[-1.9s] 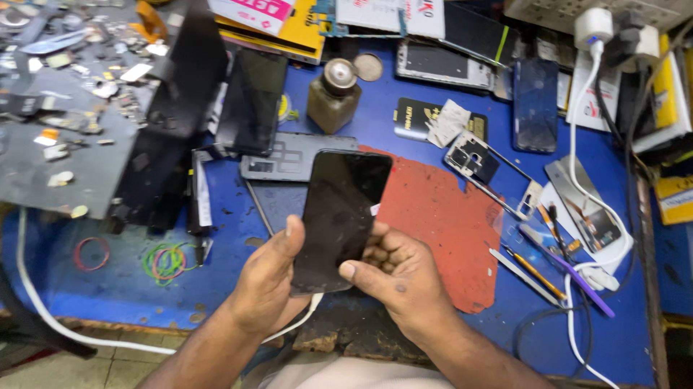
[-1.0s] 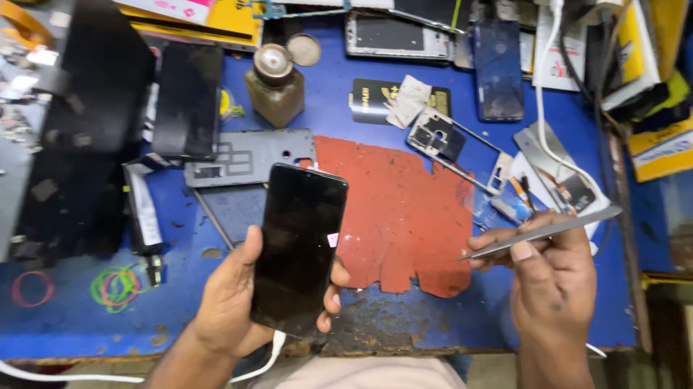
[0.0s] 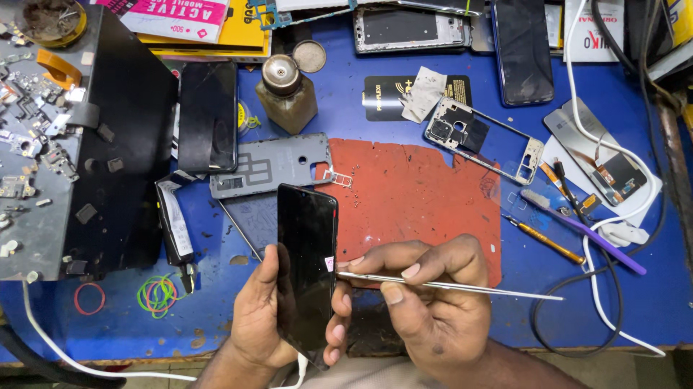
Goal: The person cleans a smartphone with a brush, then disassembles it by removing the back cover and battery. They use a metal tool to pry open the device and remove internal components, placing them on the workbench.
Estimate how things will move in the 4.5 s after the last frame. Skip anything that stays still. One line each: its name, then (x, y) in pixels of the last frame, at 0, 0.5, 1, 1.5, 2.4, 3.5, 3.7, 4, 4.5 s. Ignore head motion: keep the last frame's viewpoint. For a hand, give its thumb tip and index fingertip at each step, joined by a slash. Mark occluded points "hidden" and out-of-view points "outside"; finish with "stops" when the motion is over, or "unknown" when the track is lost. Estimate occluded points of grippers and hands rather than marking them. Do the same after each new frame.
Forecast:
black smartphone body: (306, 272) (304, 274) (304, 271) (306, 271) (304, 271) (315, 243) (300, 231) stops
metal tweezers: (449, 286) (452, 287) (450, 291) (451, 291) (444, 305) (486, 252) (434, 294) (338, 380) (311, 388)
left hand: (262, 247)/(335, 276) (263, 250)/(334, 280) (263, 248)/(335, 274) (264, 247)/(336, 273) (261, 248)/(332, 275) (266, 235)/(340, 229) (255, 229)/(329, 218) stops
right hand: (394, 297)/(417, 269) (396, 295)/(417, 271) (392, 295)/(413, 273) (389, 293)/(420, 271) (380, 303)/(406, 280) (447, 255)/(445, 240) (416, 287)/(397, 281) (343, 341)/(348, 328) (325, 353)/(345, 343)

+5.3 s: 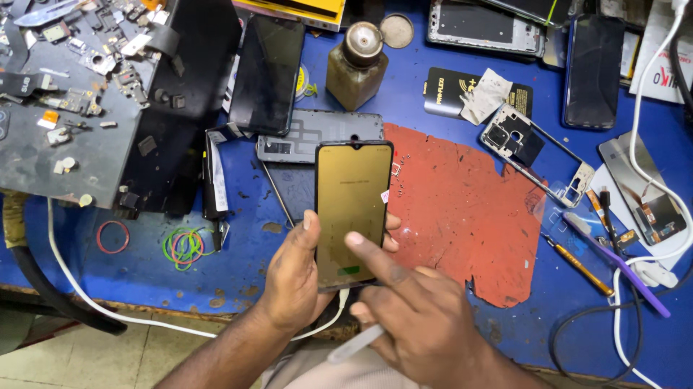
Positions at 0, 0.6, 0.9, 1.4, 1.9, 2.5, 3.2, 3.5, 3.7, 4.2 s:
metal tweezers: (357, 344) (374, 332) (352, 339) (351, 360) (358, 355) (380, 366) (380, 369) (382, 369) (393, 370) (479, 242)
right hand: (357, 305)/(375, 299) (372, 294)/(387, 288) (358, 306)/(378, 300) (349, 318)/(369, 312) (363, 321)/(382, 314) (368, 328)/(389, 325) (367, 335)/(401, 334) (369, 331)/(402, 334) (369, 335)/(404, 334) (473, 253)/(482, 246)

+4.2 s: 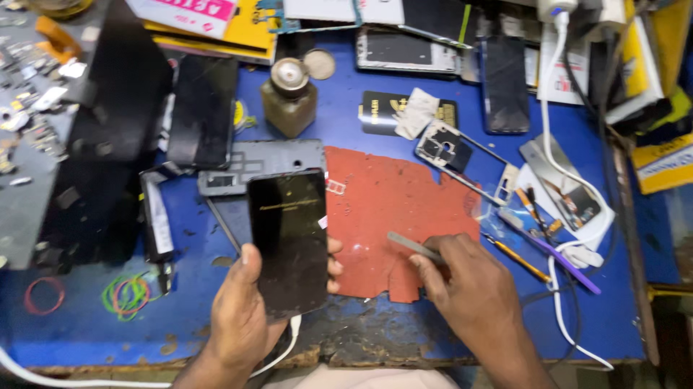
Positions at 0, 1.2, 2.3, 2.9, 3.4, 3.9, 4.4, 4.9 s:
black smartphone body: (289, 242) (360, 224) (392, 211) (381, 230) (399, 248) (397, 253) (395, 237) (394, 239)
metal tweezers: (420, 249) (500, 213) stops
white and yellow phone battery: hidden hidden hidden (392, 253) (405, 270) (402, 276) (398, 258) (402, 258)
left hand: (243, 245)/(314, 228) (293, 269)/(323, 248) (344, 315)/(329, 238) (393, 236)/(416, 191) (410, 259)/(430, 225) (415, 263)/(421, 254) (389, 213)/(419, 202) (388, 220)/(408, 200)
right hand: (421, 259)/(429, 251) (351, 263)/(349, 235) (404, 248)/(417, 230) (462, 264)/(454, 243) (444, 248)/(442, 231) (442, 235)/(441, 231) (402, 259)/(424, 259) (409, 250)/(424, 244)

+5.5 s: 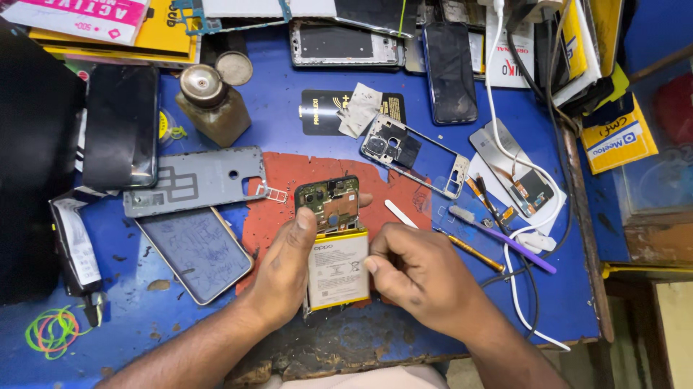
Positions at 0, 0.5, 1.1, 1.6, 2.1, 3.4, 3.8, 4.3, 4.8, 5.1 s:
black smartphone body: (330, 240) (328, 239) (342, 256) (346, 264) (347, 271) (356, 188) (459, 155) (406, 196) (390, 217) (378, 259)
white and yellow phone battery: (338, 270) (454, 197) (464, 197) stops
display panel with orange flex cable: hidden hidden hidden hidden hidden (322, 221) (316, 217) (161, 198) stops
left hand: (305, 213)/(362, 208) (287, 196)/(361, 188) (318, 208)/(374, 206) (333, 225)/(370, 247) (338, 226)/(370, 261) (263, 183)/(323, 160) (322, 215)/(321, 173) (166, 194)/(94, 125) (208, 204)/(201, 158) (358, 259)/(354, 198)
right hand: (369, 262)/(382, 270) (483, 190)/(494, 191) (385, 254)/(382, 239) (354, 253)/(358, 239) (360, 269)/(369, 257) (372, 266)/(402, 213) (452, 235)/(494, 201) (412, 260)/(439, 221) (407, 281)/(422, 247) (441, 306)/(406, 256)

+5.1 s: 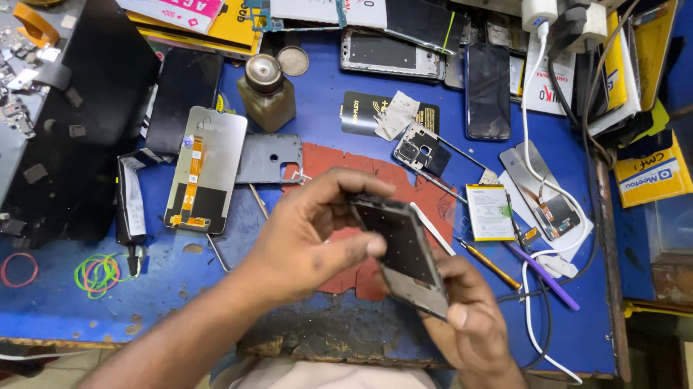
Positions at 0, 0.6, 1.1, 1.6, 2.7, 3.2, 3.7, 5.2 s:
black smartphone body: (401, 254) (374, 256) (366, 257) (340, 254) (329, 252) (328, 248) (327, 247) (359, 270)
white paper sheet: (539, 216) (539, 216) (539, 216) (539, 216) (545, 224) (534, 220) (640, 205) (349, 248)
left hand: (384, 248)/(387, 192) (366, 218)/(359, 200) (361, 220)/(358, 196) (345, 213)/(336, 196) (284, 182)/(320, 195) (281, 183)/(315, 193) (279, 180)/(313, 190) (281, 265)/(288, 227)
right hand: (457, 309)/(427, 259) (422, 283)/(384, 263) (408, 287)/(387, 272) (406, 296)/(407, 272) (581, 235)/(586, 231) (558, 259)/(571, 240) (650, 247)/(627, 230) (372, 317)/(373, 266)

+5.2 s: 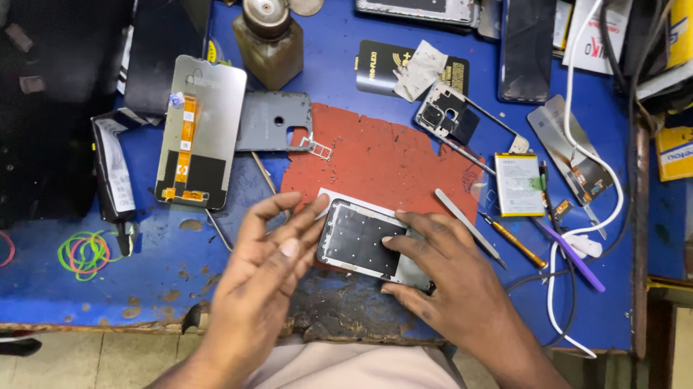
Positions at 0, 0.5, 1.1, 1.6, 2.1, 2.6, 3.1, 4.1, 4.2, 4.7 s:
white paper sheet: (363, 221) (363, 225) (366, 239) stops
left hand: (291, 243)/(296, 199) (332, 285)/(341, 225) (331, 279)/(355, 214) (337, 271)/(350, 201) (332, 263)/(341, 204) (330, 261)/(339, 207) (321, 270)/(333, 195) (318, 271)/(313, 210) (319, 273)/(314, 214) (327, 281)/(319, 242)
right hand: (387, 295)/(390, 242) (392, 288)/(394, 249) (650, 243)/(657, 233) (601, 243)/(612, 238) (596, 248)/(609, 242) (594, 252)/(615, 246) (653, 293)/(648, 279) (448, 256)/(443, 238) (432, 254)/(422, 243) (355, 233)/(358, 219)

